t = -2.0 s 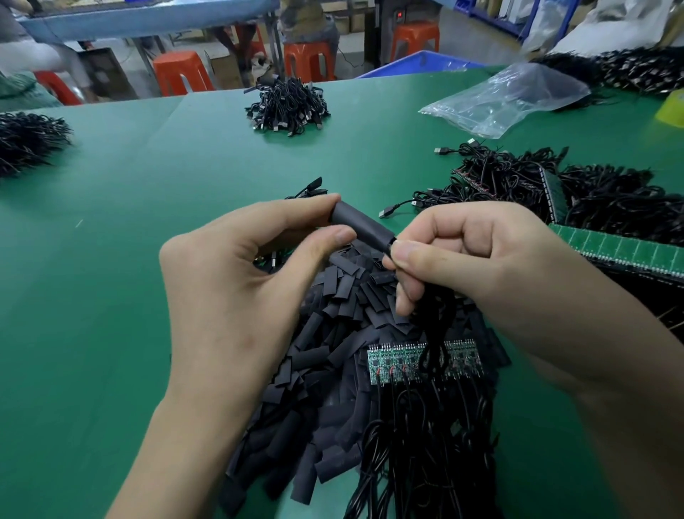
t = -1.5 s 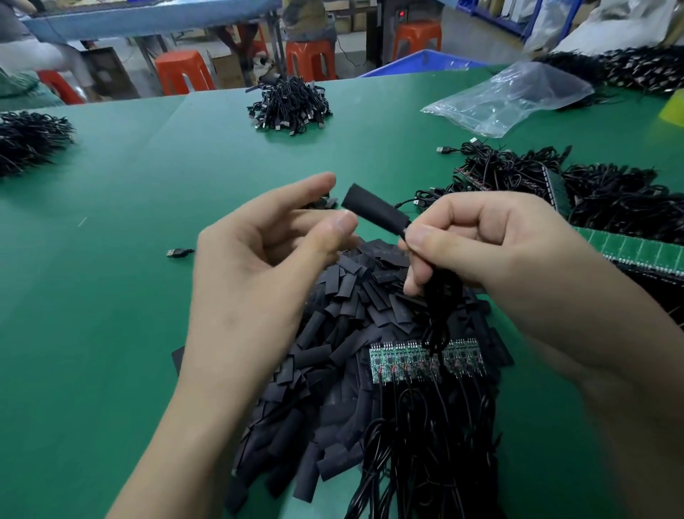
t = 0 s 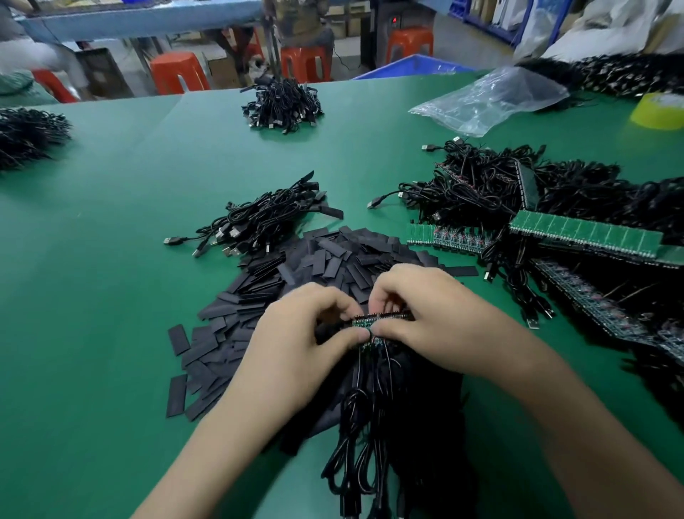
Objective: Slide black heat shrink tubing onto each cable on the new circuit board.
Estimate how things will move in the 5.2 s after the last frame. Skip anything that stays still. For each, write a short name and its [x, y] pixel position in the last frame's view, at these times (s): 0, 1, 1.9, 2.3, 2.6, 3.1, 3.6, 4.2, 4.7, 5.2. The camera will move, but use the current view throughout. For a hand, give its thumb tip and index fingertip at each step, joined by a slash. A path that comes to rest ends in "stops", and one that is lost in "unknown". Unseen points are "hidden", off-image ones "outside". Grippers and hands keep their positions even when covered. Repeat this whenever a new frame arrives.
circuit board strip with black cables: [383, 326] [390, 362] [390, 365] [392, 362] [432, 340] [393, 377] [393, 377] [385, 353] [371, 371] [371, 371]
black USB cable with small board: hidden hidden hidden hidden [353, 371] [364, 366] [364, 372] [340, 360] [466, 298] [385, 322]
left hand: [370, 332]/[359, 322] [364, 371]/[368, 369] [366, 375]/[370, 376] [368, 367]/[376, 368] [352, 353]/[356, 353] [368, 363]/[369, 352] [384, 362]/[370, 361] [356, 345]/[346, 336] [340, 339]/[332, 322] [340, 346]/[331, 329]
right hand: [366, 326]/[373, 319] [372, 354]/[372, 351] [372, 367]/[374, 362] [376, 364]/[378, 362] [397, 339]/[399, 326] [373, 337]/[382, 356] [371, 338]/[365, 362] [371, 350]/[380, 315] [476, 260]/[452, 279] [383, 322]/[378, 350]

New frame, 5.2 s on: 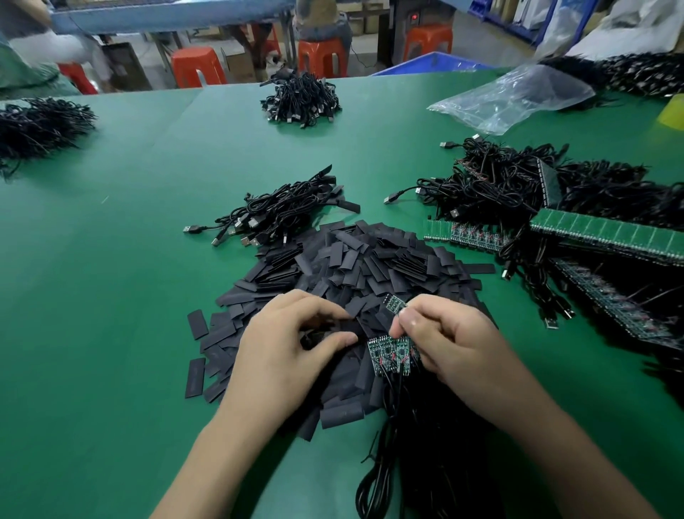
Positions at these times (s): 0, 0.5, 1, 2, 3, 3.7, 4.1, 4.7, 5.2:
black USB cable with small board: [404, 314] [415, 321] [404, 312] [390, 337] [389, 343] [391, 340] [390, 334] [390, 336] [396, 326]
black heat shrink sleeve: [344, 326] [372, 325] [360, 316] [360, 335] [368, 346] [369, 341] [368, 334] [369, 336] [371, 320]
left hand: [356, 336]/[348, 319] [371, 342]/[359, 326] [368, 324]/[367, 300] [366, 338]/[369, 318] [379, 345]/[384, 328] [380, 343]/[381, 326] [375, 336]/[376, 320] [373, 337]/[374, 321] [368, 328]/[358, 297]
right hand: [402, 313]/[396, 341] [385, 332]/[391, 340] [412, 304]/[401, 346] [394, 329]/[417, 373] [391, 336]/[399, 370] [391, 337]/[393, 360] [391, 332]/[393, 346] [390, 336]/[395, 351] [395, 327]/[396, 340]

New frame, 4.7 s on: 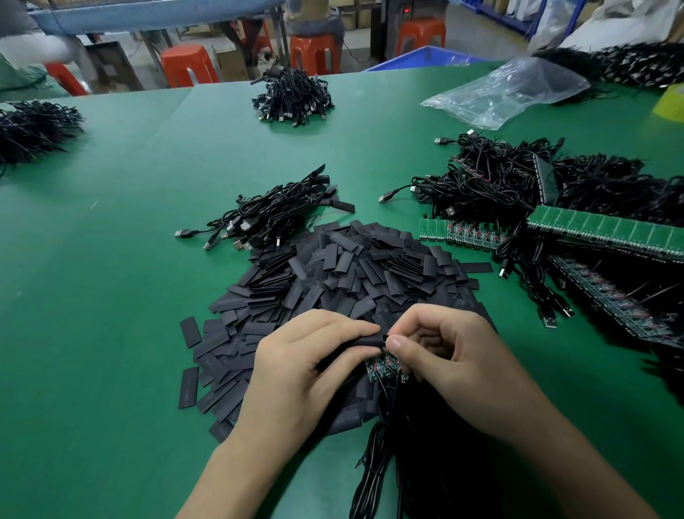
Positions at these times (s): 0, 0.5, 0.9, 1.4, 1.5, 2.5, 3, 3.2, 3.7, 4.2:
black USB cable with small board: [386, 341] [392, 331] [392, 330] [389, 329] [390, 329] [327, 224] [296, 198] hidden hidden hidden
black heat shrink sleeve: [364, 341] [366, 326] [369, 316] [369, 317] [370, 316] [375, 175] [331, 175] [318, 164] hidden hidden
bunch of sleeved black USB cables: [269, 210] [269, 210] [269, 210] [269, 210] [269, 210] [269, 210] [281, 200] [273, 193] [268, 201] [268, 201]
left hand: [369, 343]/[370, 326] [363, 334]/[353, 302] [372, 334]/[346, 302] [372, 336]/[344, 305] [372, 338]/[346, 305] [330, 232]/[331, 228] [307, 212]/[289, 183] [295, 203]/[281, 177] [244, 226]/[258, 216] [269, 259]/[270, 278]
right hand: [386, 342]/[391, 357] [391, 332]/[392, 346] [390, 330]/[392, 347] [388, 328]/[383, 338] [391, 326]/[383, 337] [488, 265]/[448, 262] [488, 262]/[440, 268] [483, 264]/[435, 270] [426, 294]/[412, 299] [404, 317]/[396, 319]

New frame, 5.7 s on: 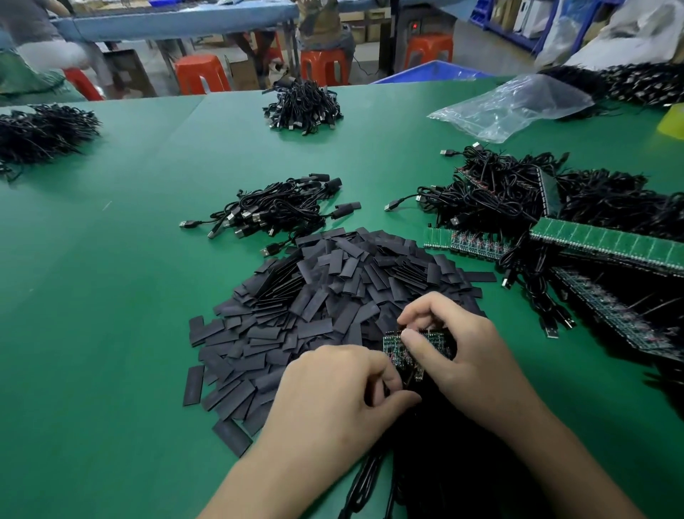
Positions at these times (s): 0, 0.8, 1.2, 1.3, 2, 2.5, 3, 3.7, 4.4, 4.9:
circuit board strip with black cables: [419, 349] [390, 360] stops
black USB cable with small board: [389, 380] [458, 290] [493, 263] [430, 297] [387, 329] [381, 338] [382, 345] [387, 336] [379, 343] [389, 342]
black heat shrink sleeve: hidden hidden [320, 331] [318, 327] [352, 329] [349, 330] [354, 342] [354, 336] [357, 341] [358, 341]
left hand: [431, 388]/[395, 367] [336, 319]/[336, 317] [323, 341]/[316, 328] [321, 338]/[313, 325] [345, 337]/[347, 319] [341, 333]/[345, 318] [344, 345]/[354, 331] [353, 344]/[356, 322] [352, 345]/[357, 325] [356, 338]/[366, 326]
right hand: [406, 333]/[404, 331] [459, 295]/[436, 309] [494, 276]/[477, 292] [429, 307]/[419, 320] [396, 329]/[404, 358] [389, 338]/[402, 368] [389, 342]/[402, 367] [399, 331]/[403, 361] [388, 341]/[392, 362] [385, 341]/[385, 334]

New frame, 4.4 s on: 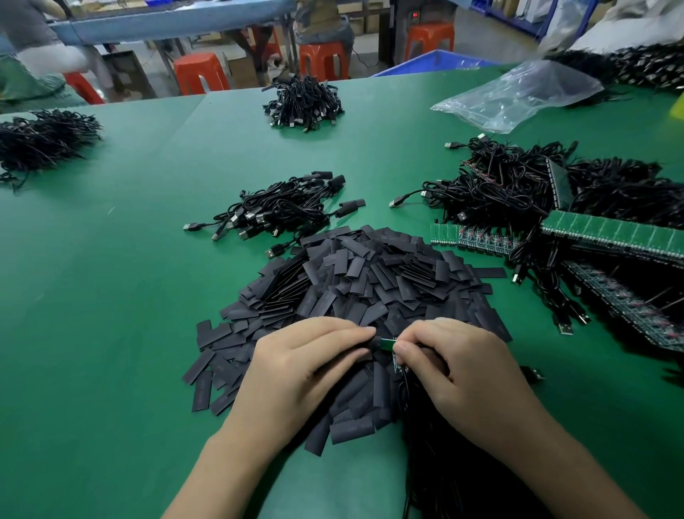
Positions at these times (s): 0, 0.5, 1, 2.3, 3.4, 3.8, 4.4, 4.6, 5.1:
circuit board strip with black cables: [400, 366] [400, 366] [400, 366] [400, 366] [400, 366] [400, 366] [400, 366] [400, 366] [443, 350]
black USB cable with small board: [389, 345] [399, 343] [391, 342] [394, 346] [404, 333] [448, 298] [360, 205] [306, 181] hidden
black heat shrink sleeve: [367, 344] [368, 344] [366, 342] [376, 352] [377, 321] [422, 270] [471, 174] [359, 161] [347, 194]
left hand: [361, 347]/[366, 326] [366, 341]/[375, 328] [365, 345]/[368, 324] [374, 354]/[376, 331] [368, 334]/[351, 310] [411, 344]/[387, 285] [352, 220]/[359, 243] [299, 181]/[293, 201] [421, 344]/[401, 335]
right hand: [398, 343]/[403, 364] [395, 343]/[395, 336] [398, 344]/[398, 349] [398, 347]/[401, 359] [404, 332]/[403, 344] [450, 303]/[439, 293] [512, 264]/[481, 239] [505, 269]/[474, 247] [408, 345]/[407, 338]

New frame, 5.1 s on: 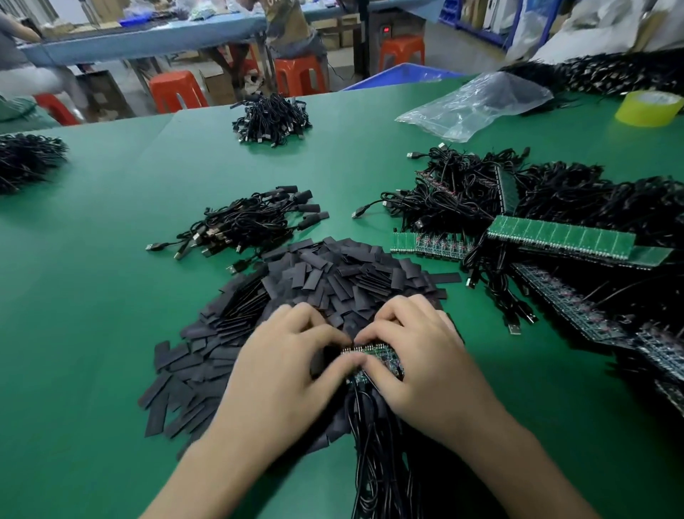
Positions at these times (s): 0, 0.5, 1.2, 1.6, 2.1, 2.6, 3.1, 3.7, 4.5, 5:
circuit board strip with black cables: [376, 358] [386, 352] [366, 370] [378, 372] [325, 389] stops
black USB cable with small board: hidden hidden [348, 385] [332, 380] [347, 341] [382, 311] [367, 328] [352, 337] [346, 360] [347, 359]
black heat shrink sleeve: hidden hidden hidden hidden hidden [312, 354] [331, 355] [313, 337] [320, 356] [323, 355]
left hand: [367, 353]/[352, 345] [354, 367]/[356, 367] [351, 382]/[350, 382] [335, 379]/[335, 382] [313, 334]/[320, 332] [333, 359]/[318, 337] [326, 353]/[336, 343] [319, 343]/[319, 324] [325, 361]/[330, 341] [327, 361]/[328, 341]
right hand: [358, 355]/[359, 347] [361, 361]/[367, 354] [357, 374]/[361, 370] [365, 377]/[369, 374] [340, 358]/[335, 376] [381, 311]/[384, 342] [347, 351]/[355, 362] [358, 339]/[372, 385] [347, 354]/[383, 403] [353, 359]/[381, 402]

